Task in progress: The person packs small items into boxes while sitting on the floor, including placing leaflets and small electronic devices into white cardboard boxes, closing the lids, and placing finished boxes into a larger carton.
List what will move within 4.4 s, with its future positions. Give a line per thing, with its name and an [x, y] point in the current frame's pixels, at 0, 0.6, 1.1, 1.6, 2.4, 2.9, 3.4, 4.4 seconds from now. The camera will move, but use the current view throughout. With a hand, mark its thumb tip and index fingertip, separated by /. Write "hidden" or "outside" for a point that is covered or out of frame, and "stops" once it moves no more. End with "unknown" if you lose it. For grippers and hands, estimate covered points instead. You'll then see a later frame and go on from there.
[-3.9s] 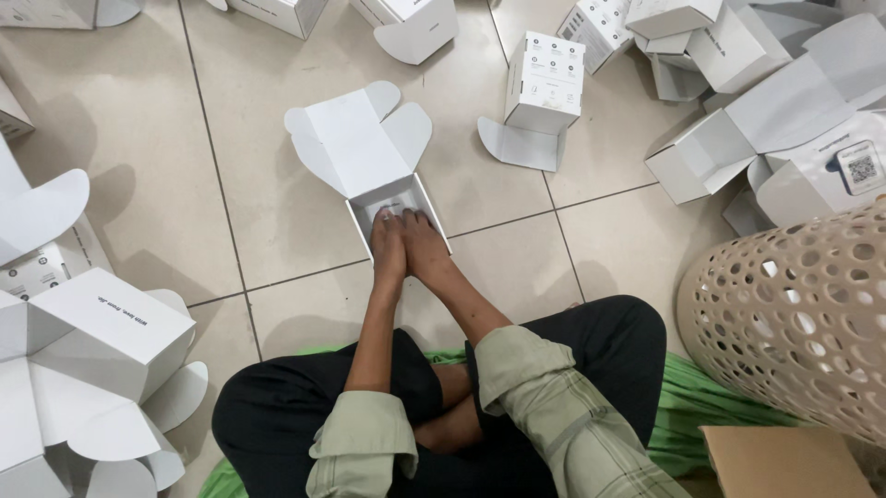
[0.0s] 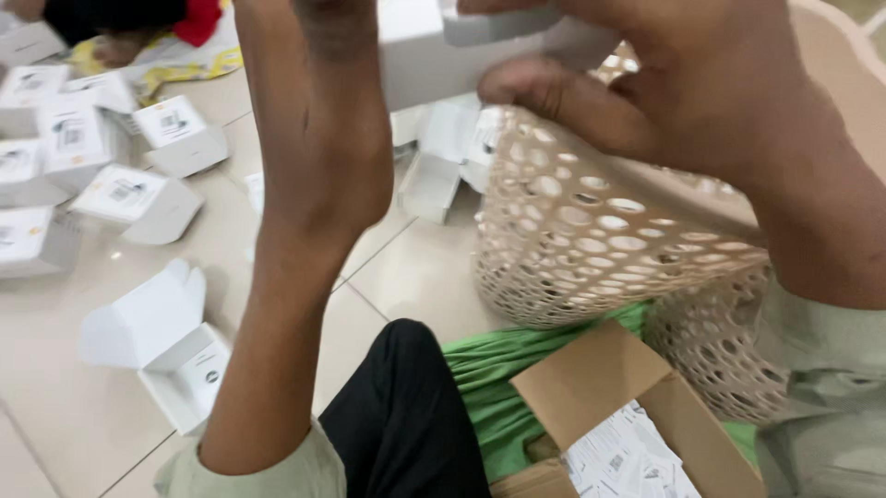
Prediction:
open white product box with flap lid: [166, 353] [166, 353] [166, 353] [166, 353] [166, 353] [175, 294] [183, 297] [192, 289]
folded white cardboard insert with slot: [464, 48] [94, 352] [173, 384] [217, 366] [243, 346] [239, 329] [250, 327] [271, 309]
left hand: outside/[379, 29] [73, 437]/[101, 415] [153, 381]/[158, 381] [212, 359]/[208, 362] [238, 346]/[198, 361] [186, 343]/[201, 337] [201, 346]/[223, 353] [221, 327]/[224, 324]
right hand: [482, 115]/[464, 40] [134, 396]/[117, 380] [206, 411]/[177, 399] [220, 371]/[214, 329] [251, 346]/[254, 305] [253, 331]/[263, 305] [266, 322]/[271, 300] [290, 298]/[298, 283]

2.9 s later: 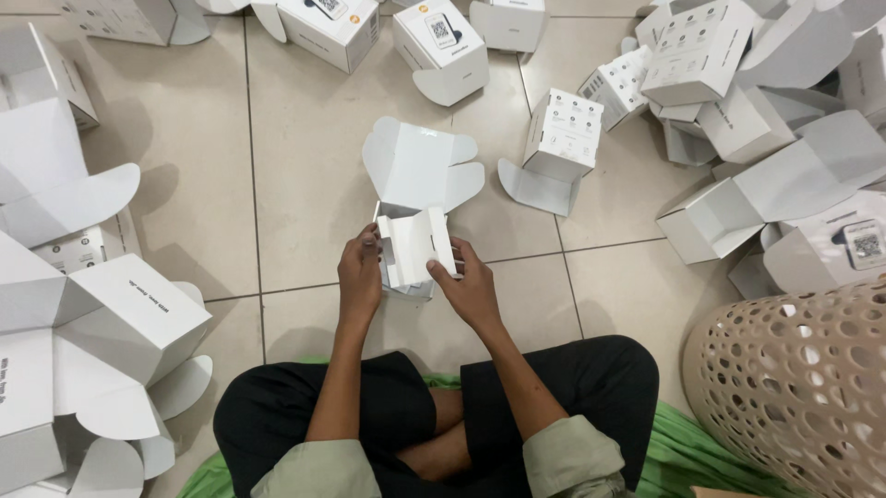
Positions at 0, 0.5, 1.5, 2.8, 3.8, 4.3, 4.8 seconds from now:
open white product box with flap lid: [414, 208] [412, 208] [422, 208] [405, 207] [400, 207] [396, 205] [397, 194]
folded white cardboard insert with slot: [415, 249] [422, 250] [447, 244] [422, 245] [422, 246] [412, 243] [406, 222]
left hand: [371, 233]/[377, 227] [378, 241]/[382, 251] [401, 235]/[399, 227] [404, 238]/[393, 229] [395, 230]/[397, 239] [394, 232]/[393, 235] [400, 233]/[389, 230]
right hand: [430, 264]/[446, 240] [440, 259]/[454, 238] [470, 248]/[483, 236] [433, 256]/[449, 235] [439, 229]/[426, 215] [421, 229]/[408, 217] [423, 246]/[417, 230]

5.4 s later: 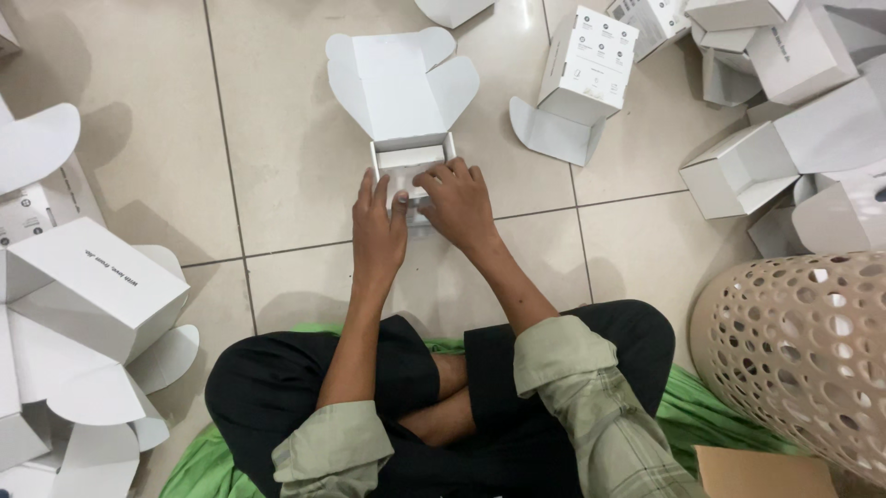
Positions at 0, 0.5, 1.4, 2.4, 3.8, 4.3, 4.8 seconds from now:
open white product box with flap lid: [410, 141] [449, 148] stops
folded white cardboard insert with slot: [413, 177] [470, 233] stops
left hand: [404, 194]/[391, 182] [696, 354]/[676, 173] outside outside unknown
right hand: [427, 211]/[420, 190] [623, 280]/[668, 211] outside outside outside outside unknown

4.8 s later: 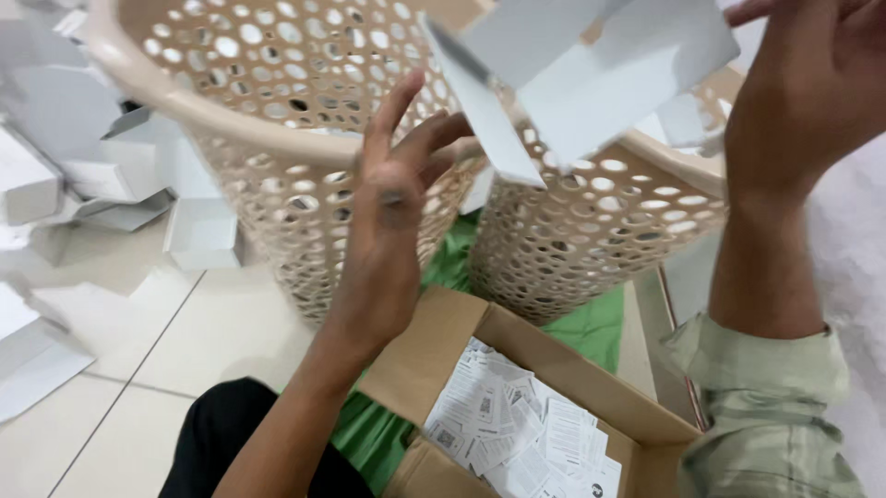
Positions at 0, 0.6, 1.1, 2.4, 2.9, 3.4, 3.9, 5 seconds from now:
white notched cardboard insert with printed icons: [588, 76] outside outside outside outside outside outside outside
left hand: [407, 188]/[471, 130] outside outside outside outside outside outside outside
right hand: outside [53, 457]/[28, 465] [13, 483]/[7, 454] outside [53, 492]/outside outside/[6, 490] [93, 481]/[20, 459] outside

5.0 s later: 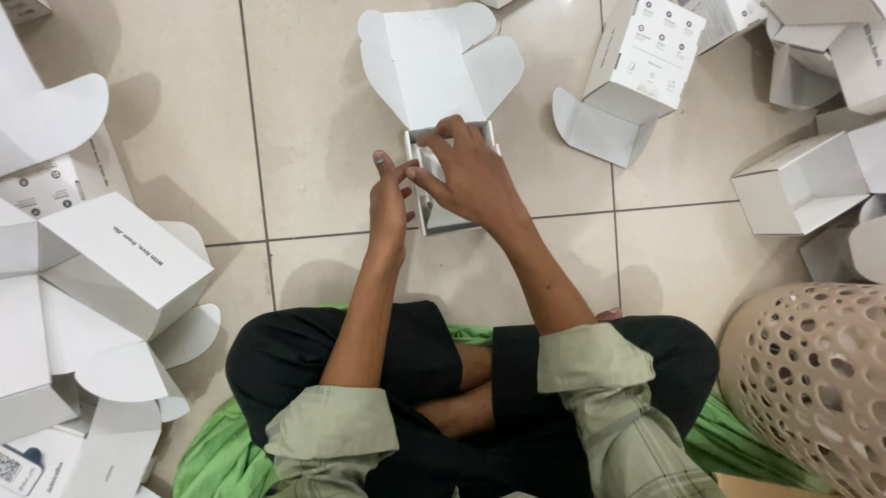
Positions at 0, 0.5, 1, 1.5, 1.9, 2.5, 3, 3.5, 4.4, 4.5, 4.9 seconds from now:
open white product box with flap lid: [446, 125] [424, 131] [429, 127] [441, 119] [443, 123] [460, 133] [454, 132] [448, 141] [451, 132] [450, 127] [446, 133]
white notched cardboard insert with printed icons: [440, 180] [456, 193] [454, 194] [442, 186] [451, 173] [469, 183] [469, 181] [443, 190] [445, 182] [444, 179] [460, 179]
left hand: [380, 155]/[417, 166] [384, 154]/[418, 166] [381, 154]/[411, 162] [383, 143]/[396, 138] [426, 157]/[412, 143] [446, 161]/[421, 146] [448, 164]/[427, 154] [500, 163]/[484, 142] [513, 183]/[478, 162] [506, 181]/[476, 161] [487, 183]/[468, 158]
right hand: [408, 169]/[415, 135] [428, 180]/[427, 172] [440, 192]/[441, 184] [452, 215]/[438, 171] [458, 204]/[459, 173] [499, 194]/[507, 169] [493, 201]/[492, 180] [481, 209]/[477, 199] [467, 207]/[488, 209] [461, 210]/[500, 198] [460, 220]/[503, 190]

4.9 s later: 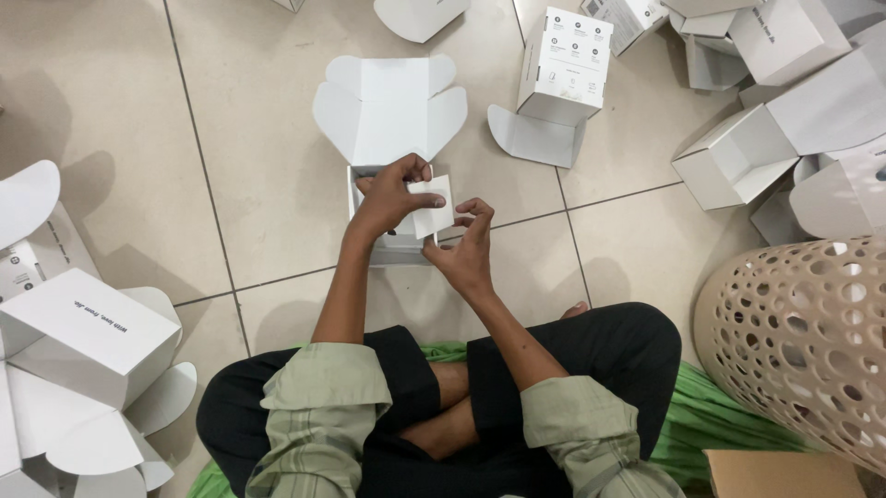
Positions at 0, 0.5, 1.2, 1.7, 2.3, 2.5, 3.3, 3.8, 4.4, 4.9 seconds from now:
open white product box with flap lid: [390, 166] [370, 180] [360, 177] [347, 185] [342, 204] [334, 221] [327, 219] [327, 214] [336, 223] [371, 196]
white notched cardboard insert with printed icons: [419, 206] [420, 208] [418, 202] [401, 210] [391, 243] [393, 253] [387, 255] [360, 254] [361, 243] [376, 227]
left hand: [445, 207]/[425, 185] [429, 211]/[410, 190] [444, 208]/[411, 210] [425, 186]/[392, 210] [407, 193]/[384, 200] [413, 180]/[380, 207] [406, 171]/[374, 214] [404, 184]/[383, 185] [223, 190]/[216, 203] [316, 171]/[313, 175]
right hand: [424, 245]/[462, 212] [434, 233]/[461, 201] [433, 226]/[452, 196] [432, 231]/[436, 190] [441, 239]/[422, 206] [442, 241]/[416, 211] [432, 239]/[416, 217] [406, 276]/[400, 230] [408, 251]/[389, 228] [392, 251]/[373, 221]

